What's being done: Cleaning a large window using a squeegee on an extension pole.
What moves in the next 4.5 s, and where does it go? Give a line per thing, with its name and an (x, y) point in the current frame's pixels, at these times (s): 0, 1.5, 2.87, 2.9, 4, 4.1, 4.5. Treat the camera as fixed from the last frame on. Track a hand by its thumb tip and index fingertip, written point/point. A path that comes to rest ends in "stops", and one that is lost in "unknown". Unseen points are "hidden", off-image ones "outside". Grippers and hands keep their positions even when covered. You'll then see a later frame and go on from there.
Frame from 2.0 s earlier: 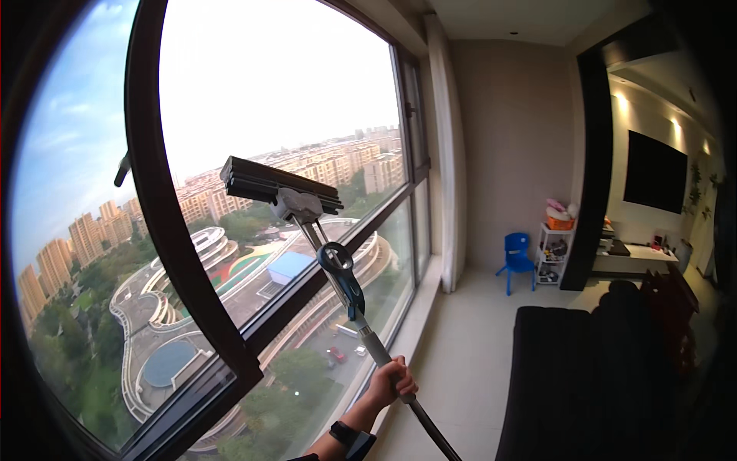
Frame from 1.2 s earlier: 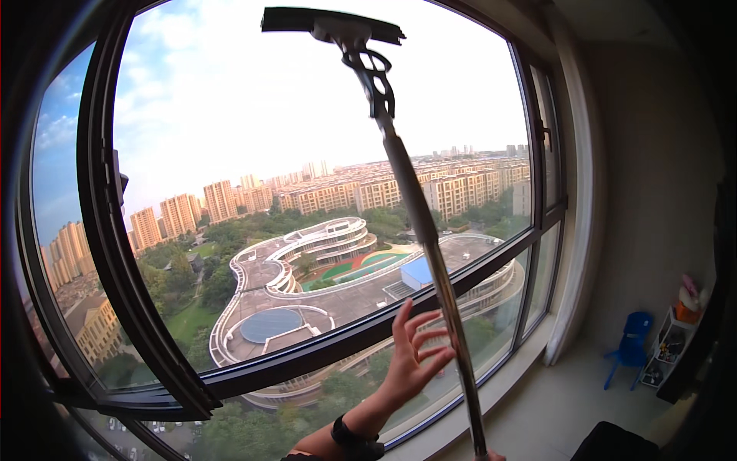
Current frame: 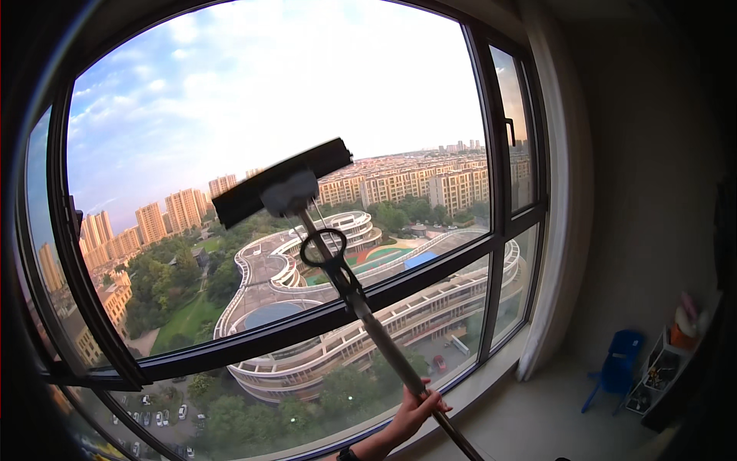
sponge squeegee mop with long metal pole: (389, 349) (434, 113) (464, 248) (461, 236) (511, 261) (522, 284) (515, 321)
left hand: (435, 396)/(429, 381) (475, 278)/(464, 259) (507, 266)/(506, 264) (499, 250)/(497, 245) (542, 255)/(532, 252) (550, 270)/(545, 271) (545, 296)/(546, 300)
right hand: outside (515, 315)/(510, 326) (526, 388)/(529, 394) (517, 379)/(519, 386) (579, 384)/(585, 390) (597, 386)/(603, 389) (614, 372)/(620, 370)

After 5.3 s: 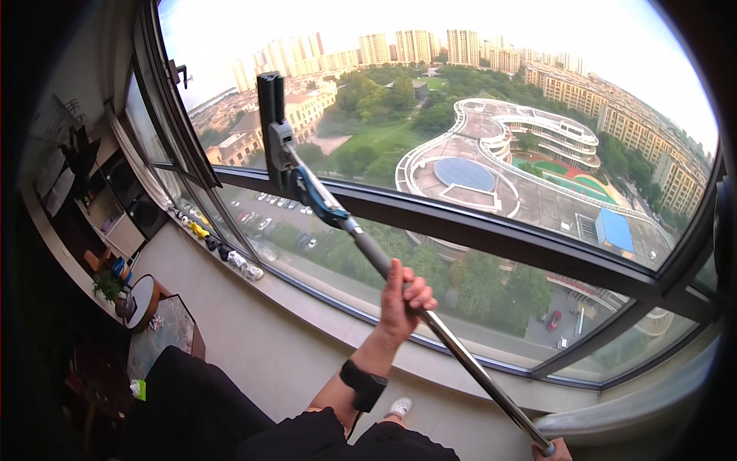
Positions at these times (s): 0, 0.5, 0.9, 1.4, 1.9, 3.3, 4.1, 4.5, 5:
sponge squeegee mop with long metal pole: (378, 259) (321, 223) (406, 274) (526, 362) (494, 295) (406, 246) (485, 372) (338, 343) (228, 345)
left hand: (391, 261)/(407, 280) (329, 219)/(344, 232) (426, 273)/(438, 288) (556, 394)/(547, 399) (520, 342)/(516, 324) (437, 351)/(437, 320) outside/(485, 455) (368, 407)/(375, 392) (263, 348)/(266, 353)
right hand: (536, 443)/(549, 444) (515, 382)/(530, 383) (534, 430)/(541, 436) outside outside/(489, 460) (477, 460)/outside outside outside (350, 369)/(372, 370)

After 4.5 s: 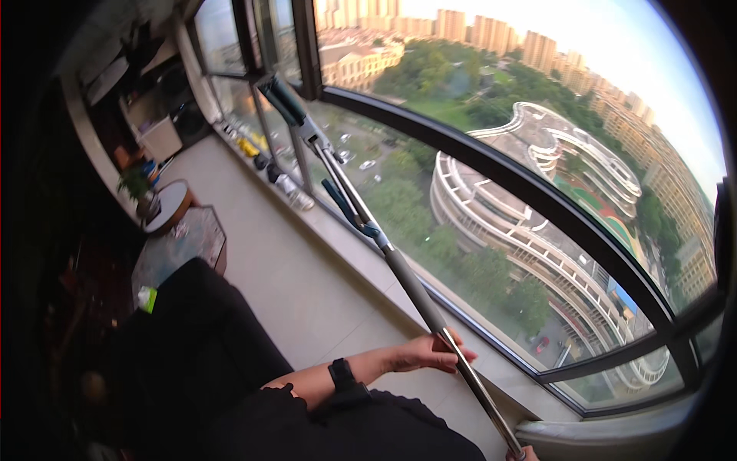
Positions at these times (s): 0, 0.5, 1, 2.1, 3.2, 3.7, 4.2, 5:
sponge squeegee mop with long metal pole: (416, 292) (291, 271) (264, 214) (213, 148) (187, 118) (172, 115) (164, 114) (153, 109)
left hand: (454, 359)/(461, 345) (327, 281)/(331, 287) (302, 229)/(304, 231) (233, 161)/(234, 160) (201, 127)/(202, 125) (181, 123)/(183, 122) (171, 121)/(172, 120) (158, 110)/(159, 111)
right hand: (512, 448)/(522, 452) (466, 315)/(499, 317) (379, 140)/(387, 150) (255, 99)/(257, 100) (210, 86)/(212, 80) (195, 86)/(198, 82) (183, 90)/(185, 86) (174, 92)/(174, 89)

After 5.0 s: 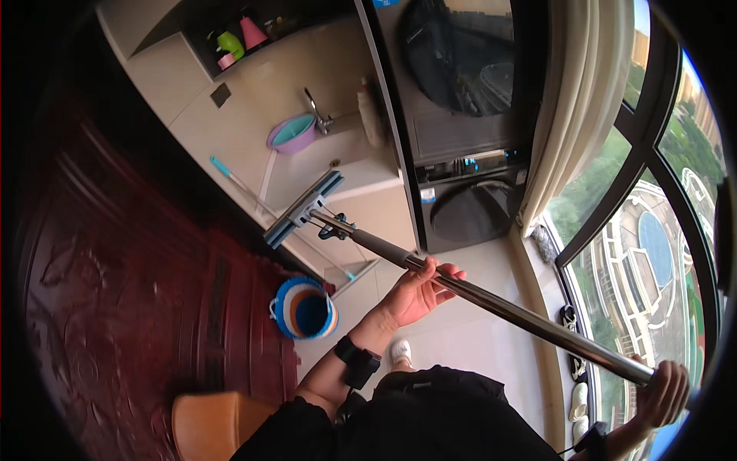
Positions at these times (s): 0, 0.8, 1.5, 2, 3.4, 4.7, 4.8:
sponge squeegee mop with long metal pole: (383, 249) (375, 179) (345, 148) (337, 126) (374, 178) (384, 198) (384, 198)
left hand: (428, 264)/(433, 267) (361, 187)/(401, 202) (341, 150)/(339, 160) (336, 135)/(336, 144) (373, 173)/(364, 179) (382, 184)/(380, 193) (381, 184)/(380, 193)
right hand: (650, 357)/(670, 362) (593, 267)/(592, 290) (511, 214)/(533, 220) (503, 153)/(518, 148) (539, 322)/(551, 326) (491, 339)/(499, 341) (490, 339)/(498, 340)

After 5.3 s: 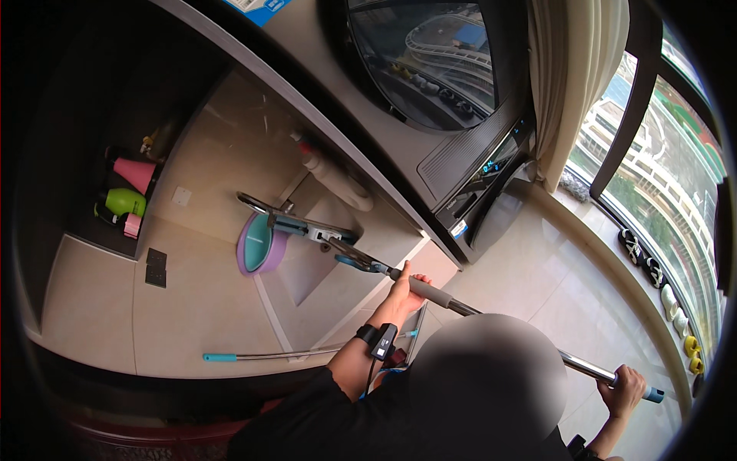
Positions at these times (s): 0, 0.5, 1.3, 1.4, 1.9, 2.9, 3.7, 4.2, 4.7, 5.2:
sponge squeegee mop with long metal pole: (431, 293) (430, 293) (406, 286) (412, 288) (422, 260) (409, 260) (415, 273) (399, 262) (366, 260) (362, 268)
left hand: (406, 260)/(414, 275) (410, 265)/(415, 272) (322, 242)/(331, 246) (319, 249)/(330, 252) (347, 283)/(347, 277) (339, 264)/(335, 269) (342, 232)/(332, 232) (387, 227)/(388, 240) (360, 233)/(363, 241) (338, 240)/(348, 245)
right hand: (608, 377)/(619, 380) (606, 381)/(620, 387) (599, 396)/(618, 402) (606, 398)/(623, 404) (647, 364)/(658, 367) (646, 364)/(659, 373) (633, 395)/(652, 407) (611, 382)/(639, 397) (593, 352)/(628, 362) (590, 366)/(617, 379)

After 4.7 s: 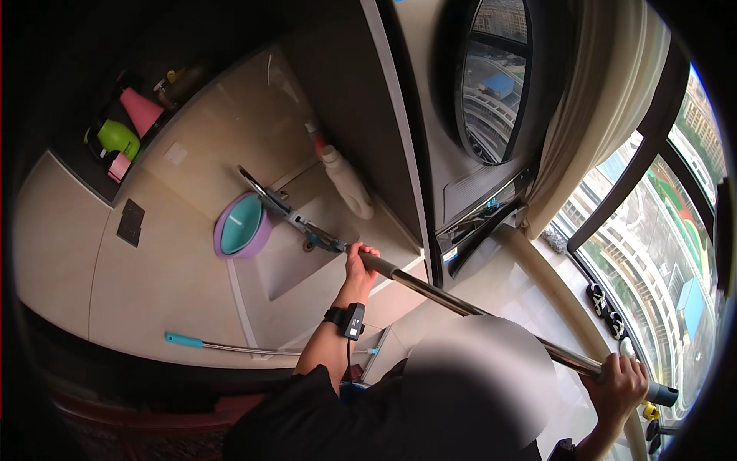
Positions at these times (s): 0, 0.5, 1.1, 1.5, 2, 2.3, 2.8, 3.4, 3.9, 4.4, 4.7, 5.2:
sponge squeegee mop with long metal pole: (379, 265) (368, 273) (379, 280) (358, 256) (399, 318) (414, 319) (436, 316) (387, 321) (354, 327) (417, 373) (492, 445) (518, 450)
left hand: (360, 239)/(361, 248) (333, 242)/(340, 250) (350, 244)/(331, 236) (334, 226)/(333, 224) (476, 179)/(481, 178) (465, 170)/(469, 169) (332, 283)/(335, 278) (305, 310)/(308, 317) (287, 285)/(305, 289) (351, 297)/(354, 304) (414, 346)/(418, 352) (470, 370)/(472, 371)
right hand: (582, 366)/(612, 373) (577, 381)/(601, 389) (543, 440)/(566, 448) (531, 434)/(562, 460) (507, 434)/(529, 458) (539, 433)/(561, 451) (578, 415)/(595, 426) (588, 434)/(603, 442) outside unknown

